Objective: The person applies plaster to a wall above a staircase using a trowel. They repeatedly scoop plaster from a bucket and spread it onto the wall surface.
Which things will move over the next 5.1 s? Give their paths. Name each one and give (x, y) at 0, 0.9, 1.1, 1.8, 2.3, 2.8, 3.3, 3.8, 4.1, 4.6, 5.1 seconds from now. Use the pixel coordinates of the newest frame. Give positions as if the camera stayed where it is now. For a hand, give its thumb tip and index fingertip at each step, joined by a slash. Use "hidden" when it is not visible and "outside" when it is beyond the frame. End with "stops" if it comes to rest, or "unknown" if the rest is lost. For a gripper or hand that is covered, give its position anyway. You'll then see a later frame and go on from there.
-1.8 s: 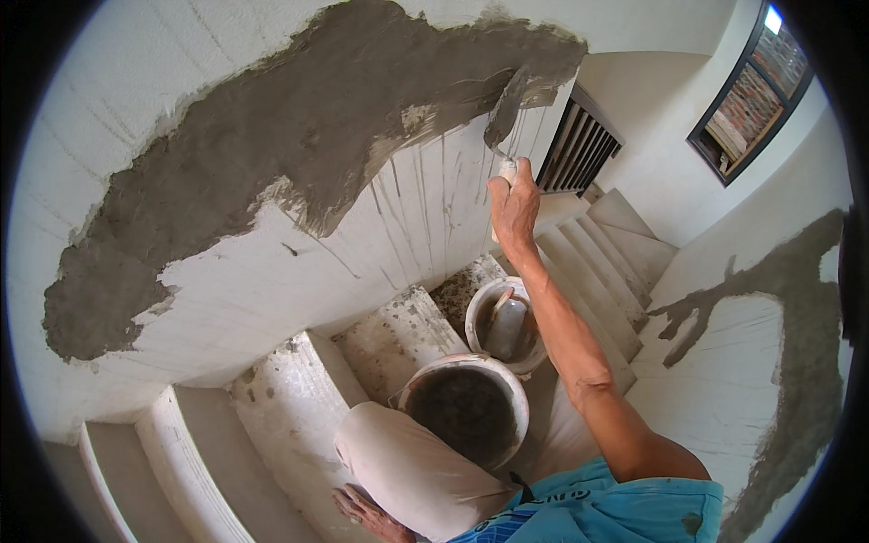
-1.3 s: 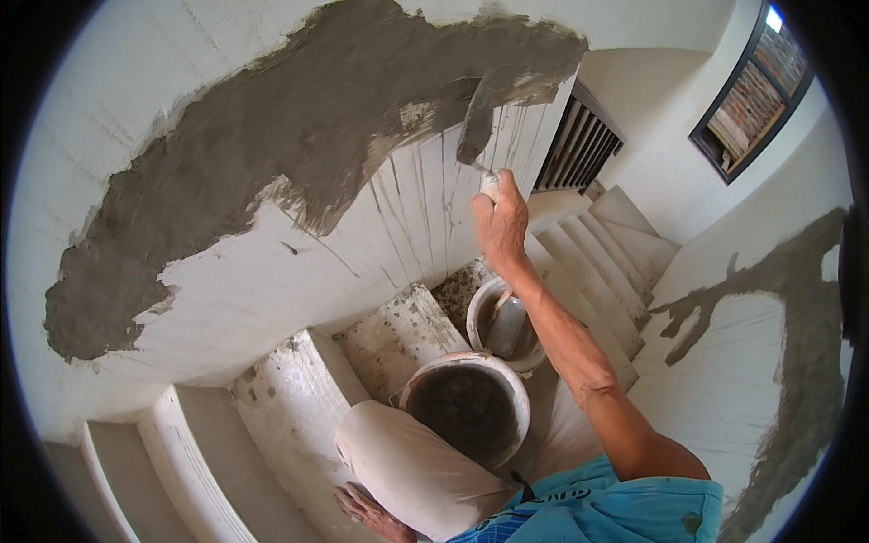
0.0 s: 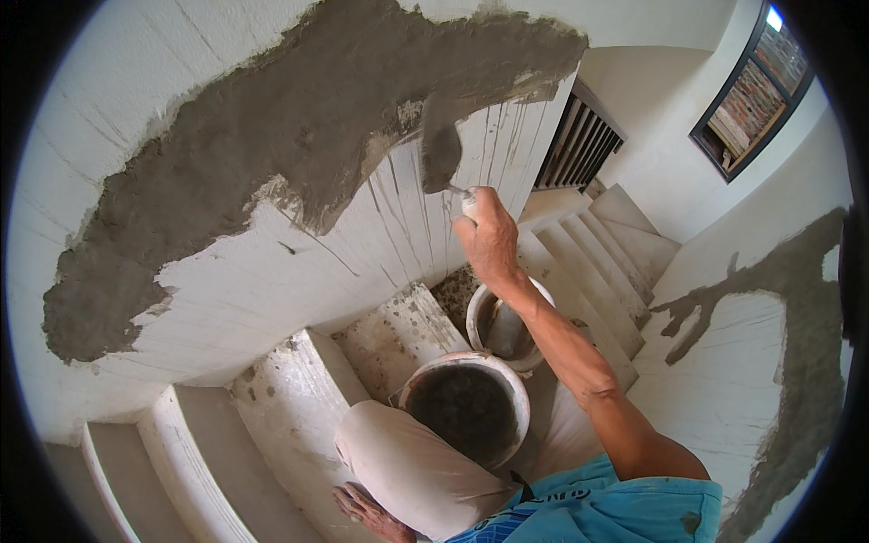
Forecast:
metal trowel with wooden handle: (441, 166) (500, 127) (483, 125) (444, 165) (507, 119) (508, 119) (475, 136) (458, 137) (418, 166) (446, 143) (456, 137)
right hand: (467, 213)/(477, 202) (499, 183)/(508, 173) (490, 178)/(501, 169) (475, 211)/(484, 197) (505, 173)/(516, 167) (507, 173)/(518, 166) (482, 193)/(492, 178) (469, 198)/(478, 178) (450, 211)/(457, 193) (465, 197)/(473, 180) (467, 196)/(475, 180)

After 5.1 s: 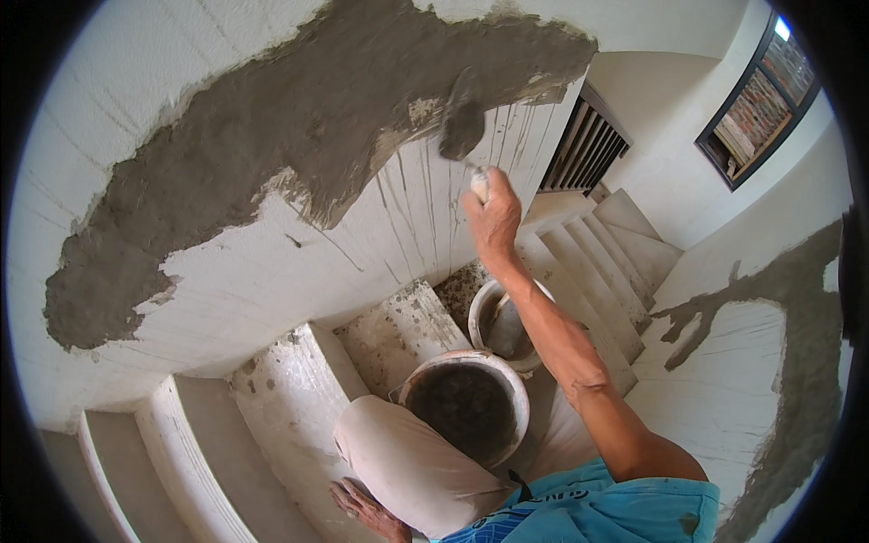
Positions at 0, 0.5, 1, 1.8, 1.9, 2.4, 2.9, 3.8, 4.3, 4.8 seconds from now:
metal trowel with wooden handle: (462, 137) (493, 136) (481, 144) (506, 123) (511, 116) (495, 122) (479, 128) (408, 185) (518, 121) (506, 134)
right hand: (471, 196)/(479, 181) (492, 191)/(501, 186) (482, 198)/(491, 190) (507, 178)/(515, 170) (511, 170)/(519, 165) (502, 181)/(507, 164) (489, 188)/(496, 169) (457, 221)/(457, 201) (512, 173)/(520, 172) (503, 188)/(509, 183)

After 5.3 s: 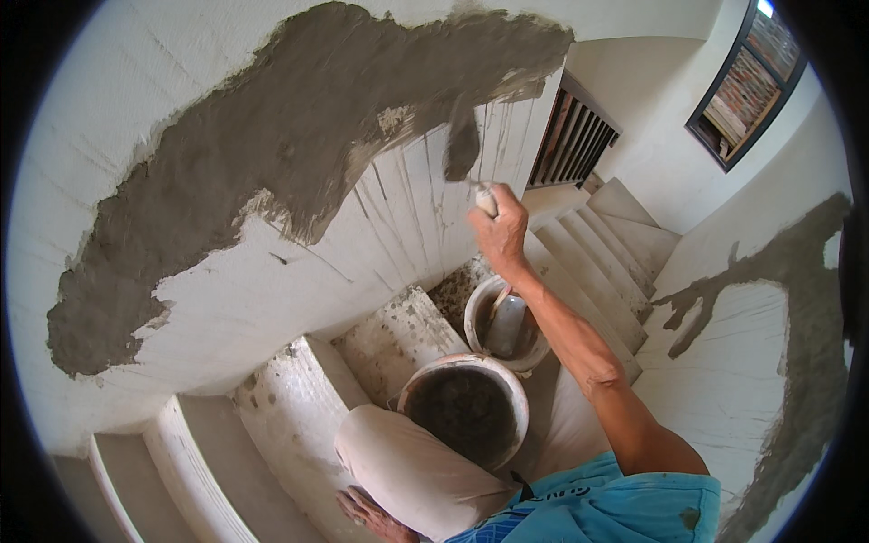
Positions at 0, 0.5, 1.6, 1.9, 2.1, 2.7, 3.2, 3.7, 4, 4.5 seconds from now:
metal trowel with wooden handle: (460, 159) (424, 178) (427, 158) (455, 129) (398, 203) (506, 387) (471, 409) (463, 411) (463, 409) (484, 411)
right hand: (478, 205)/(483, 188) (463, 215)/(464, 194) (462, 203)/(464, 184) (469, 188)/(475, 166) (448, 245)/(442, 220) (553, 382)/(542, 379) (498, 409)/(502, 415) (482, 411)/(481, 421) (490, 410)/(484, 420) (522, 410)/(513, 418)

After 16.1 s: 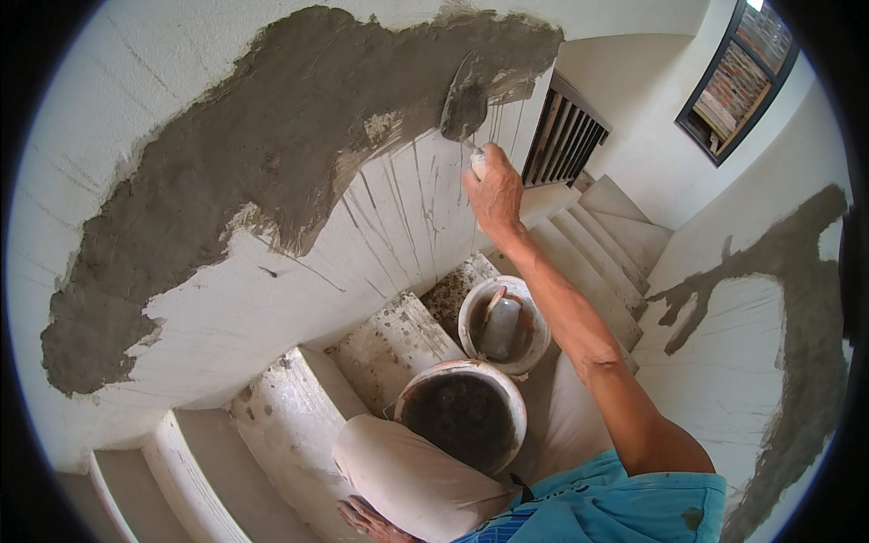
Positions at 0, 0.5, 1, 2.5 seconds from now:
metal trowel with wooden handle: (464, 119) (469, 112) (460, 129) (429, 169)
right hand: (470, 175)/(480, 164) (474, 171)/(484, 160) (466, 185)/(478, 172) (439, 225)/(448, 209)

